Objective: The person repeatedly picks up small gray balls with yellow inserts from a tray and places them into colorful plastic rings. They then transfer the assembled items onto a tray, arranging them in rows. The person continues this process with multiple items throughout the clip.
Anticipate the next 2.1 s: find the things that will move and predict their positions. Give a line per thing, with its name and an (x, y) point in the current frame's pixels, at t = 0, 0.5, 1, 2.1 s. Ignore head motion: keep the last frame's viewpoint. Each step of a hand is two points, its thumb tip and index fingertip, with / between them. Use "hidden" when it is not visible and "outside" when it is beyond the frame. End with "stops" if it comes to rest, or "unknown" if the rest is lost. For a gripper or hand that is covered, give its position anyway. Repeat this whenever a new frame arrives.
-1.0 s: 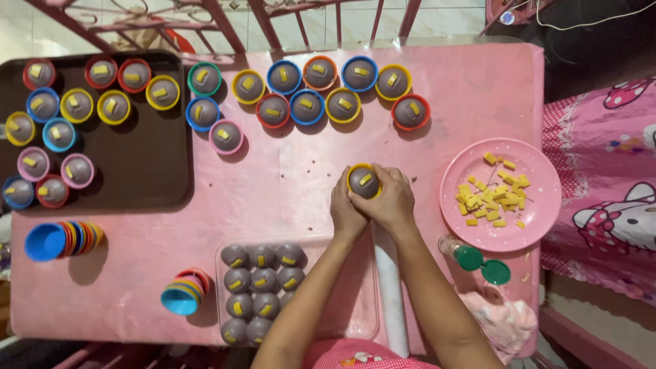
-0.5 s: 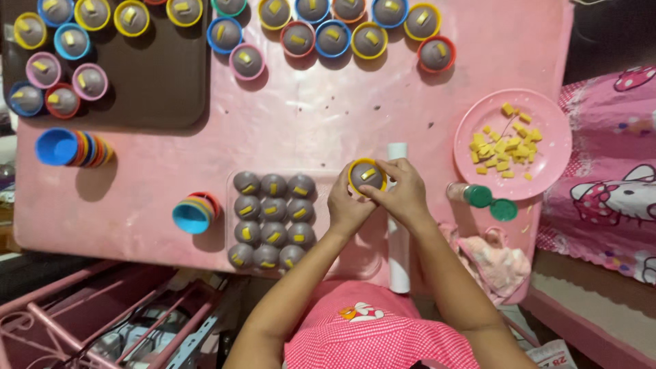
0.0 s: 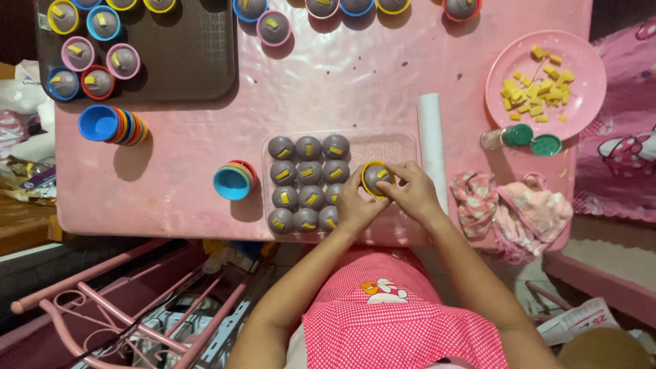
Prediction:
yellow plastic cup mold: (377, 179) (354, 196) (348, 193) (340, 186)
gray ball-shaped cake with yellow topping: (378, 178) (361, 195) (359, 178) (360, 148)
left hand: (392, 197)/(372, 163) (369, 214)/(355, 181) (363, 208)/(343, 172) (359, 202)/(325, 168)
right hand: (379, 185)/(385, 165) (362, 206)/(365, 187) (359, 189)/(370, 170) (363, 164)/(371, 144)

